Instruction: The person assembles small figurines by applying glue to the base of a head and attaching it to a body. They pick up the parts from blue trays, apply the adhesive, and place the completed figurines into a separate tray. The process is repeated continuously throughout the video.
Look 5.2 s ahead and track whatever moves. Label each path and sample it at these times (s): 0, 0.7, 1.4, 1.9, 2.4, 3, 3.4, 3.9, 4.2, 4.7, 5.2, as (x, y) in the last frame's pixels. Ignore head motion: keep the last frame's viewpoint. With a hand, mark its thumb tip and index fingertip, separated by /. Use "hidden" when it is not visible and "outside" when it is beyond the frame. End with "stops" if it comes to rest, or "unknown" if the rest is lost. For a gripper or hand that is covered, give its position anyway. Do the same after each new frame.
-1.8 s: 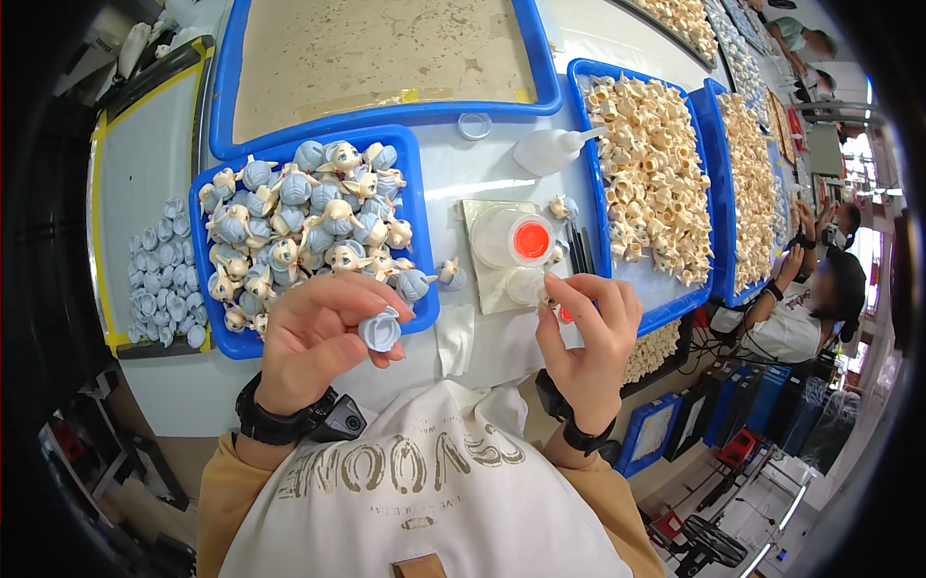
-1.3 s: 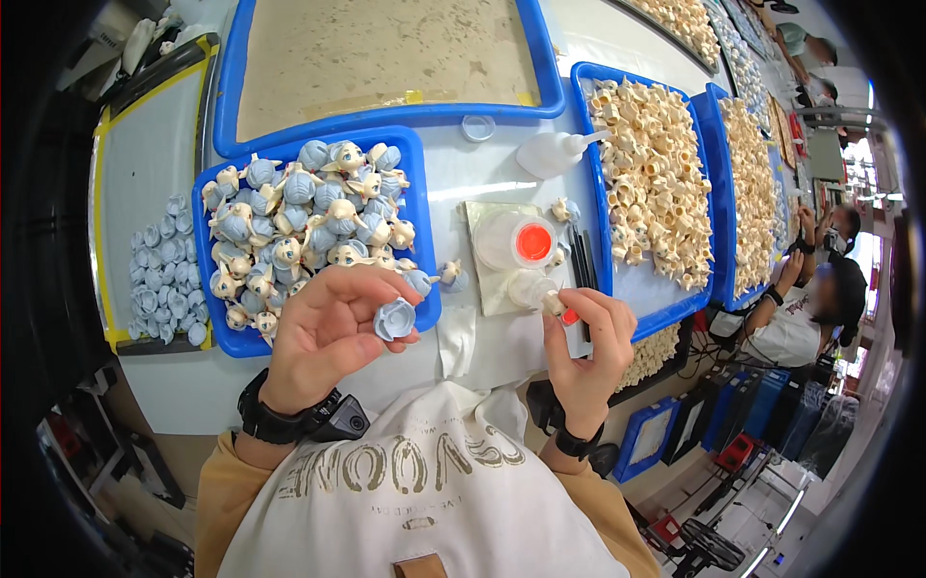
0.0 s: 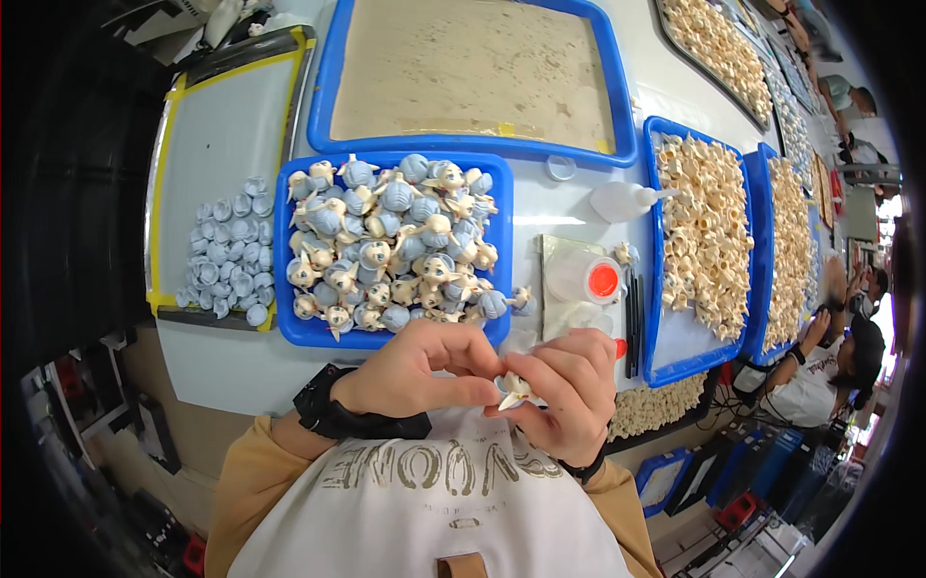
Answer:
cream figurine head: (515, 392) (355, 268) hidden hidden hidden hidden hidden hidden hidden hidden hidden
handful of light blue hair pieces: hidden hidden hidden hidden (203, 271) (186, 257) (168, 267) (413, 417) (479, 408) (466, 434) (487, 416)
left hand: (488, 399)/(495, 380) (358, 296)/(342, 249) (242, 315)/(187, 243) (233, 305)/(206, 254) (209, 280)/(207, 253) (190, 268)/(202, 252) (176, 269)/(190, 250) (428, 354)/(476, 364) (503, 387)/(521, 373) (475, 423)/(484, 432) (503, 441)/(521, 426)
right hand: (497, 404)/(517, 355) (476, 385)/(493, 315) (533, 373)/(530, 349) (533, 360)/(527, 339) (534, 361)/(528, 341) (521, 372)/(512, 354) (517, 396)/(506, 383) (419, 412)/(427, 366) (488, 411)/(521, 366) (495, 445)/(524, 409) (499, 450)/(537, 429)

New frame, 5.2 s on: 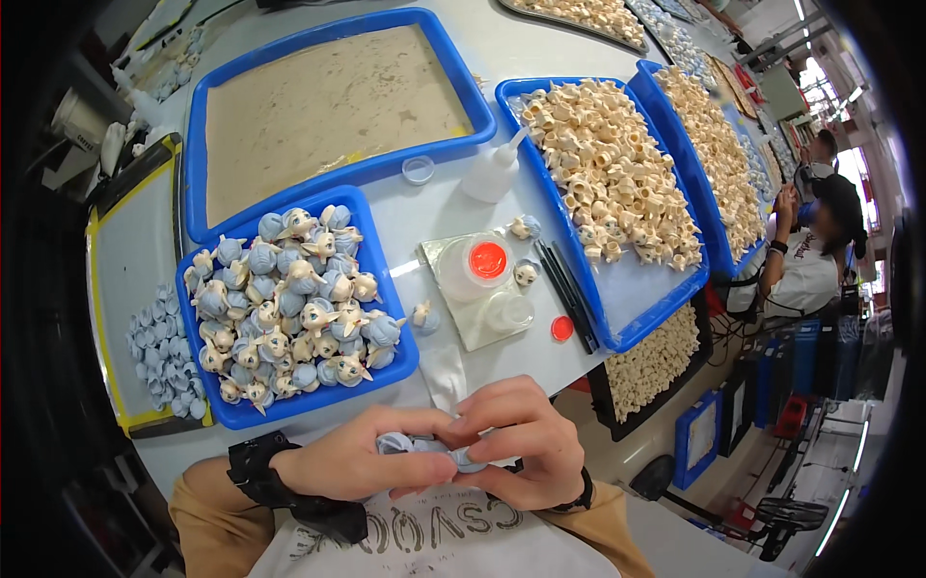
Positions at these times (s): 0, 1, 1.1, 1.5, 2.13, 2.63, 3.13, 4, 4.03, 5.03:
handful of light blue hair pieces: (420, 449) (415, 440) (414, 434) (423, 439) (420, 459) (415, 442) (414, 438) (414, 431) stops
cream figurine head: hidden hidden (675, 260) (675, 262) (484, 465) (485, 445) (559, 326) (527, 311) (527, 311) (542, 325)
left hand: (445, 471)/(472, 448) (443, 469)/(454, 427) (443, 471)/(448, 430) (452, 481)/(463, 437) (441, 494)/(467, 449) (445, 484)/(458, 438) (446, 475)/(454, 435) (444, 470)/(451, 429) stops
right hand: (452, 481)/(471, 448) (675, 275)/(680, 256) (673, 269)/(679, 253) (676, 268)/(682, 257) (488, 474)/(494, 454) (476, 473)/(477, 454) (554, 344)/(575, 313) (544, 334)/(528, 304) (545, 333)/(529, 303) (547, 343)/(548, 318)

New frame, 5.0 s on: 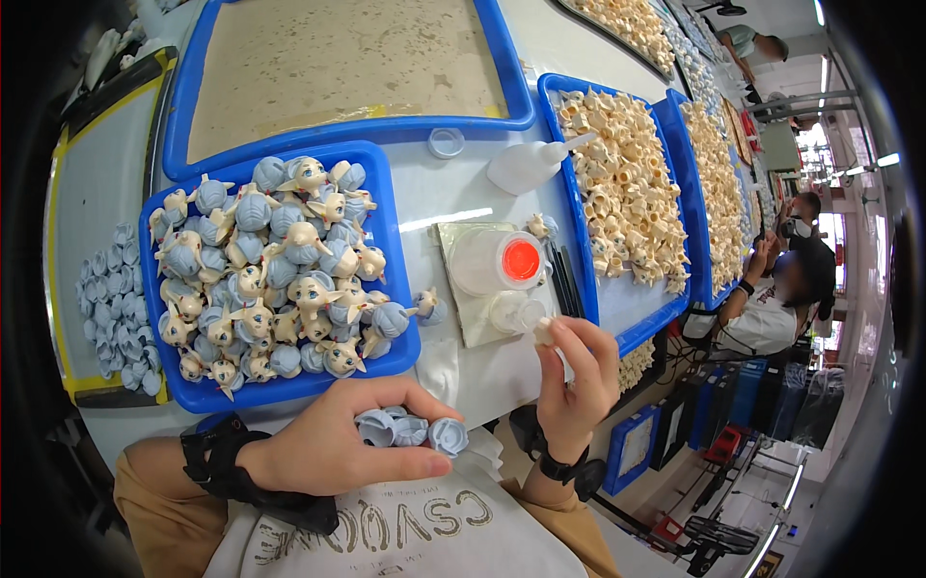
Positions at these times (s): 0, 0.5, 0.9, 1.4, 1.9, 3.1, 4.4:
handful of light blue hair pieces: (409, 431) (402, 436) (398, 440) (99, 519) (398, 476) (379, 417) (370, 417)
cream figurine head: (547, 331) (472, 446) (466, 466) hidden hidden hidden hidden
cream figurine head: hidden hidden hidden hidden (663, 275) (546, 325) (542, 324)
left hand: (444, 474)/(448, 432) (447, 482)/(454, 435) (453, 478)/(445, 463) outside/(171, 523) (438, 507)/(448, 435) (416, 438)/(434, 389) (425, 449)/(411, 386)
right hand: (546, 349)/(559, 327) (460, 458)/(483, 439) (441, 467)/(458, 434) (284, 391)/(273, 308) (660, 290)/(666, 269) (539, 337)/(557, 316) (534, 336)/(557, 323)

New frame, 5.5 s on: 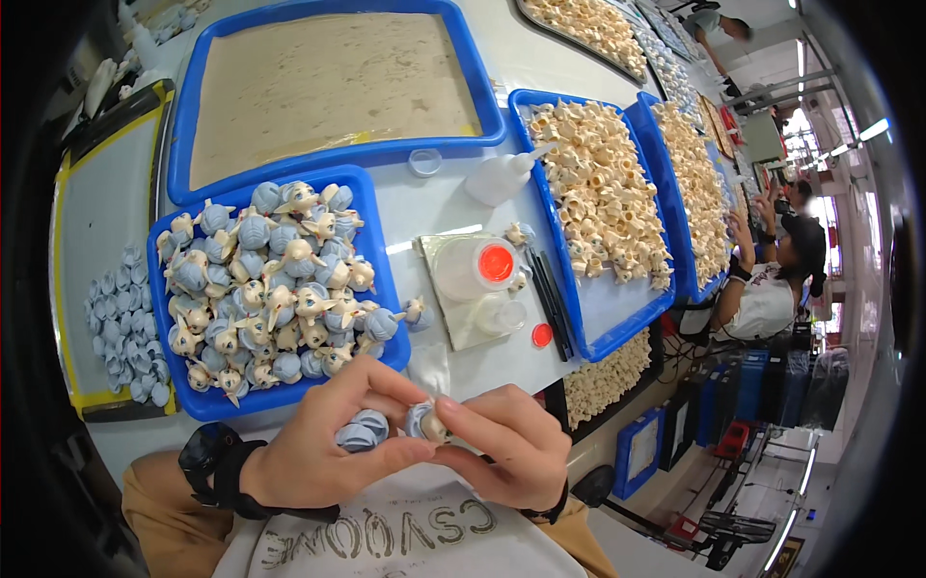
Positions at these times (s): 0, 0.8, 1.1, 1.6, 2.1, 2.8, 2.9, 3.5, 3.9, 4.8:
handful of light blue hair pieces: (366, 429) (337, 414) (186, 291) (321, 459) (387, 475) (383, 438) (382, 436) (389, 429) stops
cream figurine head: (435, 425) (390, 425) (240, 259) hidden hidden hidden hidden hidden hidden hidden
cream figurine head: hidden hidden hidden (657, 265) (590, 383) (550, 334) (549, 330) (537, 322) (536, 322) (527, 322)
left hand: (431, 457)/(419, 397) (387, 441)/(389, 407) (227, 285)/(229, 244) (264, 347)/(343, 436) (408, 421)/(425, 459) (423, 428)/(439, 449) (425, 428)/(440, 448) (431, 431)/(447, 447) (433, 430)/(449, 445) (432, 416)/(463, 432)
right hand: (432, 452)/(443, 402) (384, 455)/(402, 388) (678, 276)/(684, 269) (655, 263)/(663, 261) (556, 399)/(593, 369) (548, 349)/(563, 321) (544, 345)/(560, 319) (533, 335)/(548, 313) (532, 338)/(548, 318) (531, 331)/(537, 307)

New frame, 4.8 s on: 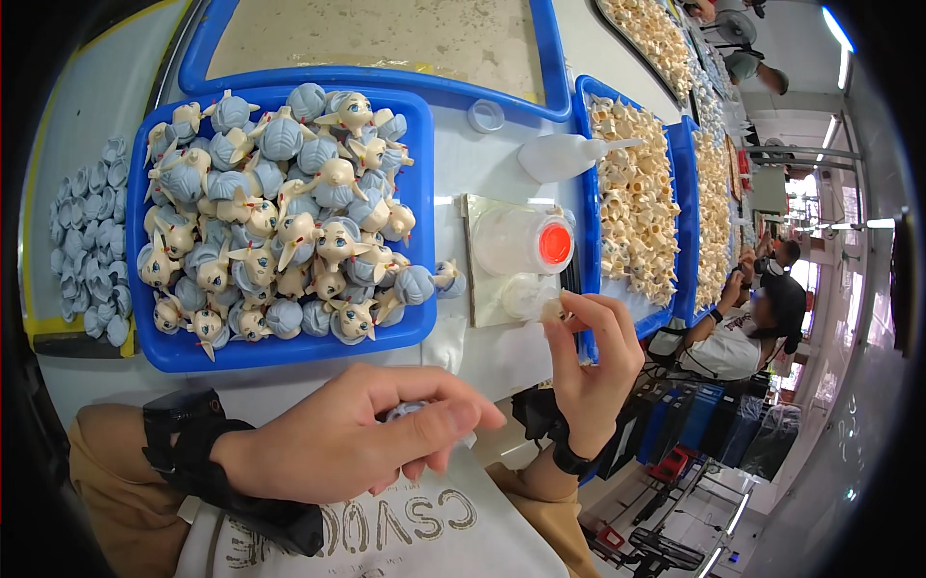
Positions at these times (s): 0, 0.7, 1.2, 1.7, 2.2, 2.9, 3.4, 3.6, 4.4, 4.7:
handful of light blue hair pieces: (405, 413) (430, 415) (411, 400) (394, 402) (410, 422) (418, 429) (423, 434) (425, 434) (425, 465) (405, 476)
cream figurine head: (554, 311) (571, 320) (513, 445) (469, 416) (452, 426) hidden hidden hidden hidden hidden
left hand: (469, 405)/(484, 423) (444, 398)/(475, 399) (451, 407)/(460, 390) (447, 423)/(454, 377) (460, 457)/(467, 405) (244, 409)/(274, 407) (472, 412)/(480, 429) (466, 412)/(477, 424) (463, 473)/(487, 436) (441, 494)/(464, 455)
right hand: (555, 321)/(569, 298) (565, 329)/(585, 310) (474, 469)/(540, 434) (449, 438)/(481, 408) (436, 446)/(475, 441) (639, 299)/(662, 271) (640, 298)/(648, 290) (656, 324)/(667, 316) (511, 462)/(528, 452) (486, 495)/(479, 486)

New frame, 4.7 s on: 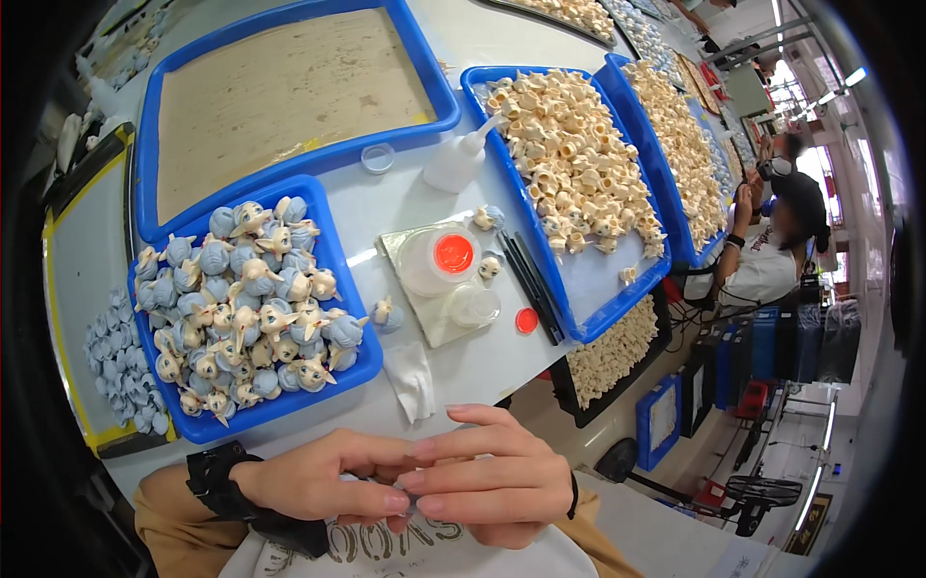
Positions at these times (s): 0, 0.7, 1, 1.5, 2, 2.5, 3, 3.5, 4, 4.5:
handful of light blue hair pieces: (379, 491) (389, 474) (390, 469) (387, 484) (385, 483) (384, 464) (367, 443) (359, 454) (363, 474) (328, 467)
cream figurine head: hidden (459, 435) (536, 383) (505, 312) (493, 308) (512, 314) (458, 451) (429, 460) (421, 442) (386, 427)
translucent glue squeeze bottle: (454, 163) (454, 163) (454, 163) (454, 163) (454, 163) (454, 163) (454, 163) (454, 163) (454, 163) (488, 158)
left hand: (404, 503)/(442, 467) (412, 488)/(443, 426) (411, 485)/(448, 436) (416, 502)/(451, 466) (417, 501)/(452, 463) (414, 479)/(443, 437) (407, 455)/(416, 421) (419, 483)/(420, 448) (407, 453)/(432, 438) (362, 422)/(414, 427)
right hand: (445, 501)/(428, 494) (449, 458)/(455, 418) (509, 401)/(537, 360) (503, 328)/(517, 300) (498, 325)/(497, 291) (518, 326)/(521, 295) (437, 474)/(469, 438) (419, 477)/(438, 449) (617, 299)/(619, 233) (489, 160)/(504, 136)

